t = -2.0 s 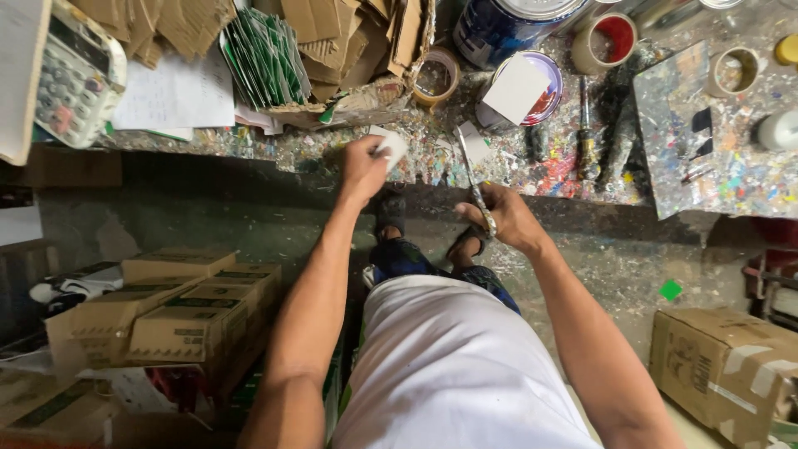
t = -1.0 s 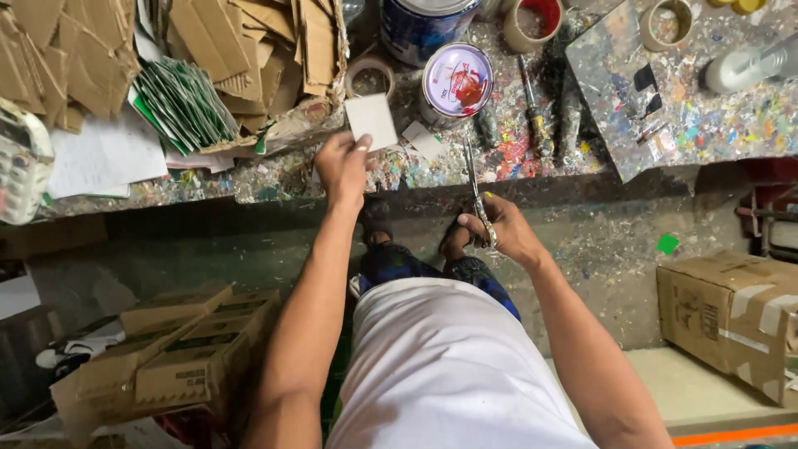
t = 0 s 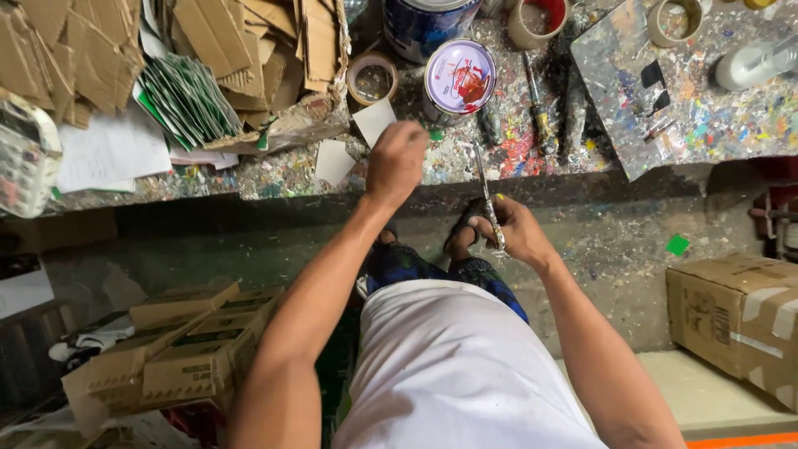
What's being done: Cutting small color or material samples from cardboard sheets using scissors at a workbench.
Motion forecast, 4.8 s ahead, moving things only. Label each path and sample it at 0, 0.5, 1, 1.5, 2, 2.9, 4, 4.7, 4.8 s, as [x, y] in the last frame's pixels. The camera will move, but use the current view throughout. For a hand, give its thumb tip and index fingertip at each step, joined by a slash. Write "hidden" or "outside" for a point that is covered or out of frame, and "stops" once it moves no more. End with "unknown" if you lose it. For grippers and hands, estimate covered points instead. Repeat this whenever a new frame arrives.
metal scissors: [487, 202] [431, 193] [432, 188] [438, 181] [441, 196] [433, 197] [455, 196] [472, 195] [468, 196]
small white card piece: [411, 141] [392, 149] [396, 156] [404, 155] [383, 155] [387, 165] [328, 164] stops
green card with red-and-white print and white back: [375, 121] [375, 121] [375, 121] [375, 121] [375, 121] [375, 121] [375, 121] [242, 3] outside
left hand: [422, 138]/[426, 145] [395, 154]/[388, 155] [401, 159]/[395, 159] [409, 158]/[403, 155] [388, 157]/[378, 133] [395, 162]/[391, 149] [337, 158]/[319, 149] [257, 53]/[260, 58] [264, 24]/[257, 26]
right hand: [471, 221]/[483, 221] [412, 216]/[430, 214] [415, 210]/[431, 211] [419, 202]/[432, 204] [431, 222]/[439, 217] [424, 219]/[434, 214] [442, 218]/[454, 217] [455, 218]/[471, 223] [452, 216]/[471, 222]

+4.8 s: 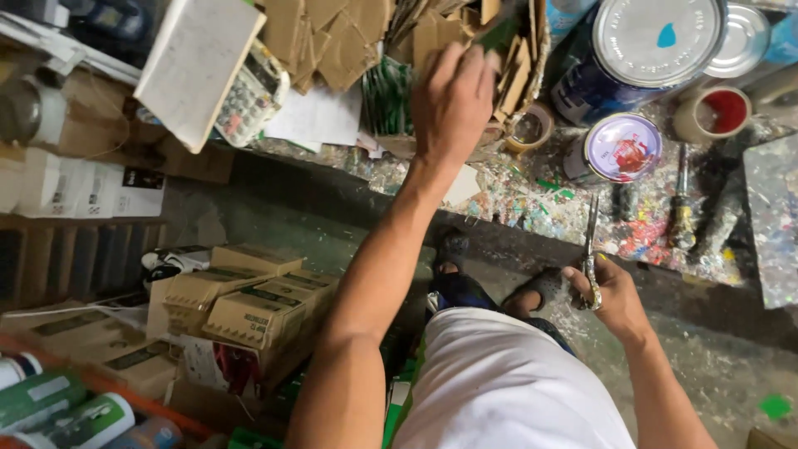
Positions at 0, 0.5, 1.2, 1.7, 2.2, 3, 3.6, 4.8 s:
metal scissors: [589, 258] [585, 256] [584, 257] [585, 264] [625, 278] [580, 267] [551, 254] [544, 250]
green card with red-and-white print and white back: [499, 32] [503, 60] stops
green card with white back: hidden hidden hidden [501, 76] [614, 131] [519, 182] [536, 205] [532, 210]
green card with white back: hidden hidden hidden [522, 106] [617, 153] [609, 155] stops
left hand: [493, 57]/[483, 57] [379, 112]/[373, 115] [366, 70]/[373, 72] [475, 100]/[449, 62] [587, 144]/[584, 137] [502, 186]/[497, 180] [532, 210]/[517, 180] [528, 213]/[514, 182]
right hand: [565, 272]/[582, 284] [564, 269]/[574, 276] [560, 269]/[577, 282] [562, 272]/[569, 277] [596, 286]/[600, 294] [558, 284]/[567, 288] [523, 276]/[537, 277] [521, 264]/[530, 267]

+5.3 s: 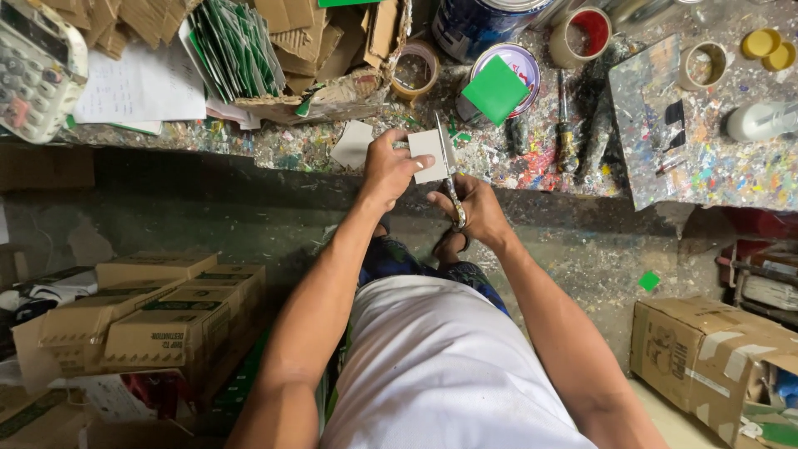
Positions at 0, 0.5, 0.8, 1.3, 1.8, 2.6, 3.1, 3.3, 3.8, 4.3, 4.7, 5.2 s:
metal scissors: [450, 182] [470, 179] [458, 178] [445, 202] [446, 202] [447, 198] [448, 192] [450, 191] [461, 179] [451, 191] stops
green card with white back: [428, 156] [427, 200] [422, 194] [409, 154] [413, 156] [417, 154] [425, 160] [428, 161] [417, 147] [419, 154] [420, 156] [426, 161]
left hand: [431, 156]/[415, 136] [430, 212]/[430, 193] [428, 208]/[423, 192] [412, 154]/[398, 131] [416, 154]/[407, 132] [422, 153]/[412, 128] [427, 158]/[415, 131] [431, 159]/[419, 132] [423, 144]/[417, 127] [424, 151]/[427, 138] [427, 150]/[427, 139] [432, 156]/[433, 145]
right hand: [428, 197]/[440, 200] [444, 198]/[454, 181] [436, 196]/[446, 179] [433, 225]/[445, 222] [434, 225]/[445, 222] [432, 220]/[448, 221] [433, 213]/[444, 214] [430, 211]/[442, 211] [443, 199]/[452, 200] [435, 213]/[454, 216] [435, 211]/[449, 213] [438, 206]/[449, 205]

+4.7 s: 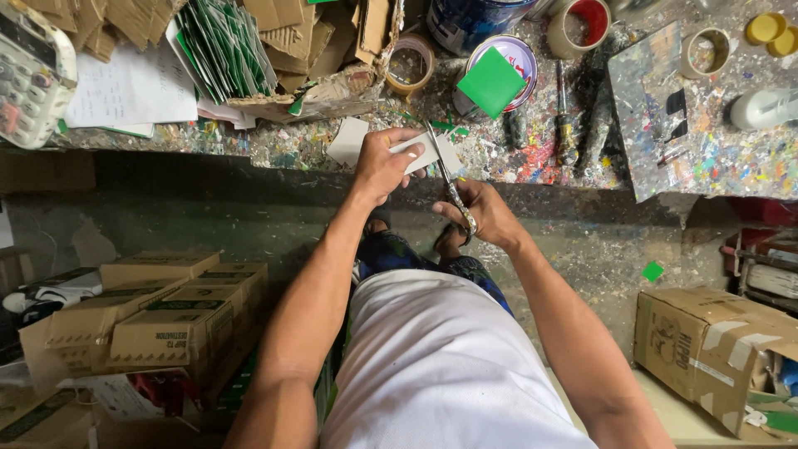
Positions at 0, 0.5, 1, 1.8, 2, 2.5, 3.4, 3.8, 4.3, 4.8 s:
metal scissors: [450, 186] [451, 182] [476, 184] [439, 191] [446, 186] [449, 188] [475, 182] [504, 201] [464, 185] [455, 186]
green card with white back: [415, 152] [421, 158] [352, 146] [407, 146] [415, 150] [417, 150] [352, 139] stops
green card with white back: [491, 82] [491, 82] [491, 82] [491, 82] [491, 82] [491, 82] [491, 82] [485, 90] [439, 119] [433, 132]
left hand: [423, 146]/[423, 135] [428, 152]/[429, 140] [347, 143]/[340, 132] [409, 148]/[403, 147] [413, 152]/[407, 151] [415, 152]/[411, 153] [362, 139]/[344, 128] [479, 101]/[485, 88] [427, 120]/[426, 122] [421, 132]/[420, 132]
right hand: [433, 207]/[447, 209] [436, 202]/[447, 201] [458, 201]/[466, 203] [416, 210]/[431, 212] [424, 207]/[438, 208] [428, 206]/[440, 208] [455, 197]/[465, 200] [483, 216]/[504, 226] [446, 206]/[461, 206] [433, 206]/[449, 209]

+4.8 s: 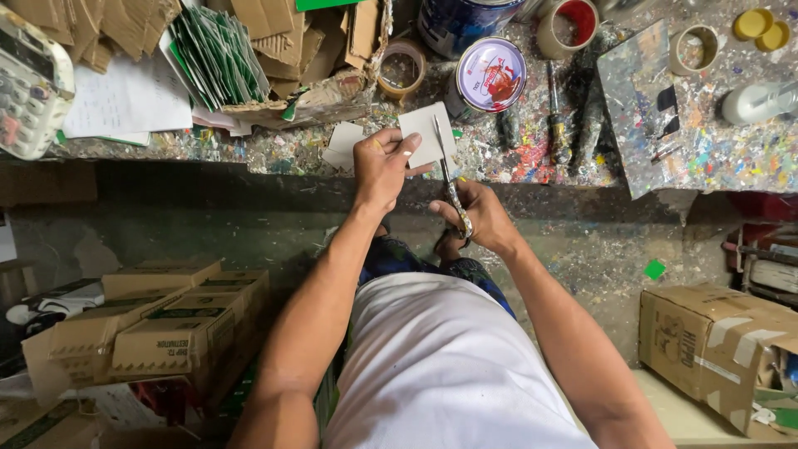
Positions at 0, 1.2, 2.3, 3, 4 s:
metal scissors: [450, 187] [448, 194] [466, 187] [471, 185] [454, 190]
green card with white back: [426, 135] [411, 155] [417, 158] [417, 144] [429, 150]
left hand: [415, 134]/[414, 135] [428, 149]/[421, 141] [422, 161]/[414, 135] [424, 141]/[417, 138] [437, 144]/[427, 142]
right hand: [429, 208]/[444, 210] [436, 216]/[448, 214] [448, 205]/[459, 205] [446, 192]/[457, 187] [435, 210]/[447, 211]

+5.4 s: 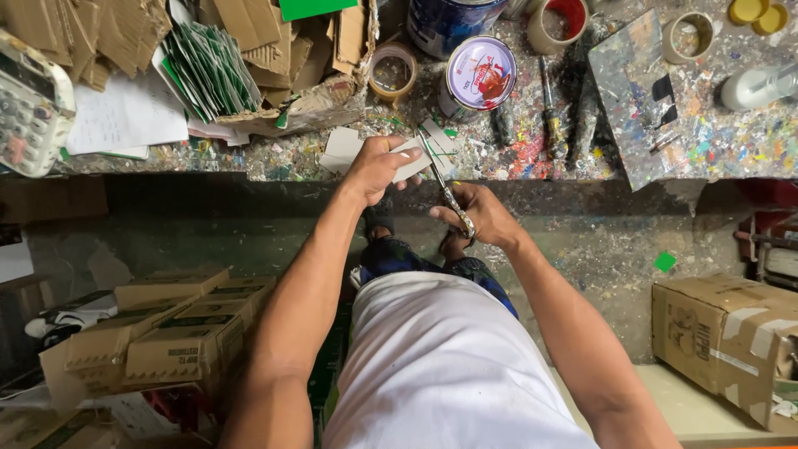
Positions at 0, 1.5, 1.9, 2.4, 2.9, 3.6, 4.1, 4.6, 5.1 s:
metal scissors: [446, 191] [443, 197] [443, 195] [443, 195] [443, 181] [472, 181] [475, 183] [460, 189] [458, 188]
green card with white back: [410, 158] [403, 152] [406, 153] [411, 160] [415, 163] [344, 149] [333, 154] stops
left hand: [422, 151]/[422, 151] [410, 152]/[396, 130] [411, 154]/[398, 131] [418, 160]/[405, 136] [420, 161]/[410, 138] [337, 138]/[331, 131] [174, 101]/[167, 86] [193, 58]/[192, 59] [188, 78]/[176, 70]
right hand: [432, 214]/[446, 215] [432, 225]/[441, 219] [429, 220]/[440, 217] [430, 217]/[443, 215] [425, 202]/[436, 199] [451, 198]/[465, 203] [456, 202]/[487, 208] [442, 208]/[472, 213] [440, 204]/[453, 205]

